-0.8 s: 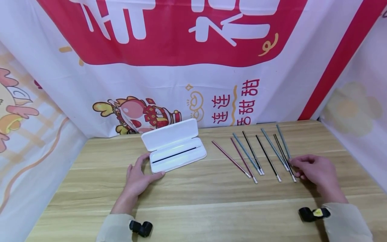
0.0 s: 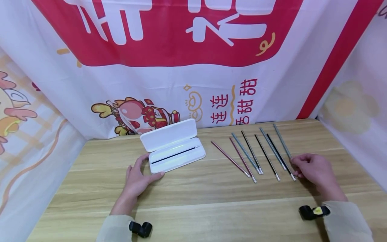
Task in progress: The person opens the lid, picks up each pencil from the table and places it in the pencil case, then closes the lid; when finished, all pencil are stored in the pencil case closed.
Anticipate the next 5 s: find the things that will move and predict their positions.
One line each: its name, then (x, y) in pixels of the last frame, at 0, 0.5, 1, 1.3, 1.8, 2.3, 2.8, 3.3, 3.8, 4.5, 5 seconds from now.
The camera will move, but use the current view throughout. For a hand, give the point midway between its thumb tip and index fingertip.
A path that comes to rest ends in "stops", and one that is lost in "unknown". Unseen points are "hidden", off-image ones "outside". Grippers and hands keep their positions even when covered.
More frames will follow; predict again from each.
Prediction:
teal pencil: (284, 144) (287, 143) (288, 141) (287, 139) (279, 142) (262, 143) (256, 145) (238, 140) (213, 139) (185, 146) (180, 149)
right hand: (289, 160) (293, 158) (293, 157) (291, 155) (292, 152) (284, 154) (276, 155) (259, 145) (234, 138) (204, 138) (198, 140)

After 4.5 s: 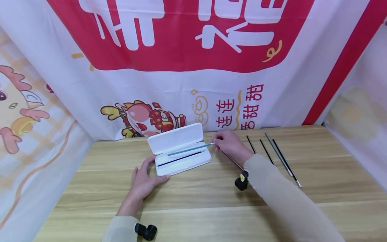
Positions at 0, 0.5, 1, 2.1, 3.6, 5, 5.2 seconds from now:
teal pencil: (190, 149) (186, 152) (183, 153) (180, 155) stops
right hand: (210, 141) (204, 143) (202, 144) (198, 146) (193, 148) (233, 152) (244, 154)

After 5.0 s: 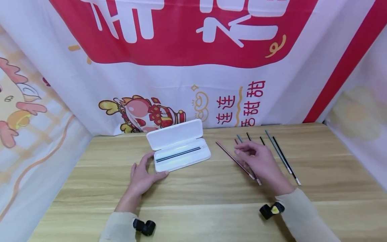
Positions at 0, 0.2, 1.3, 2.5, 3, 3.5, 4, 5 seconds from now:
black pencil: (286, 160) (286, 160) (286, 160) (294, 159) (296, 157) (299, 157) (299, 153) (278, 146)
right hand: (233, 150) (244, 152) (289, 167) (299, 172) (301, 170) (306, 170) (309, 168) (299, 162)

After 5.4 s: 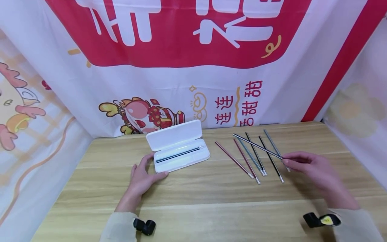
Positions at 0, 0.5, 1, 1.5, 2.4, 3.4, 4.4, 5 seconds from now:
black pencil: (259, 147) (236, 147) (216, 150) (196, 146) (180, 149) (178, 153) stops
right hand: (278, 158) (256, 151) (236, 148) (216, 141) (196, 141) (192, 145) (200, 142) (219, 145)

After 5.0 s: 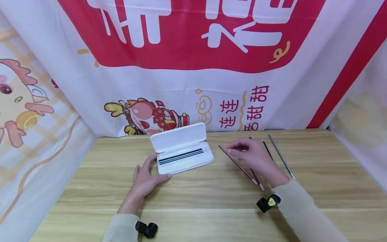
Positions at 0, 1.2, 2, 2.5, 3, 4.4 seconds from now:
right hand: (224, 149) (283, 170) (287, 169) (288, 172) (288, 172) (291, 171)

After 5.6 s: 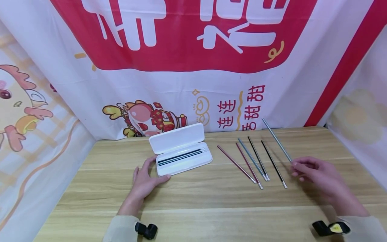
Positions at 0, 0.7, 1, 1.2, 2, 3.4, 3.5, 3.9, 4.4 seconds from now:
teal pencil: (279, 143) (260, 148) (250, 151) (240, 152) (206, 146) (183, 151) (182, 151) stops
right hand: (287, 163) (276, 165) (267, 166) (258, 164) (227, 144) (202, 143) (201, 142) stops

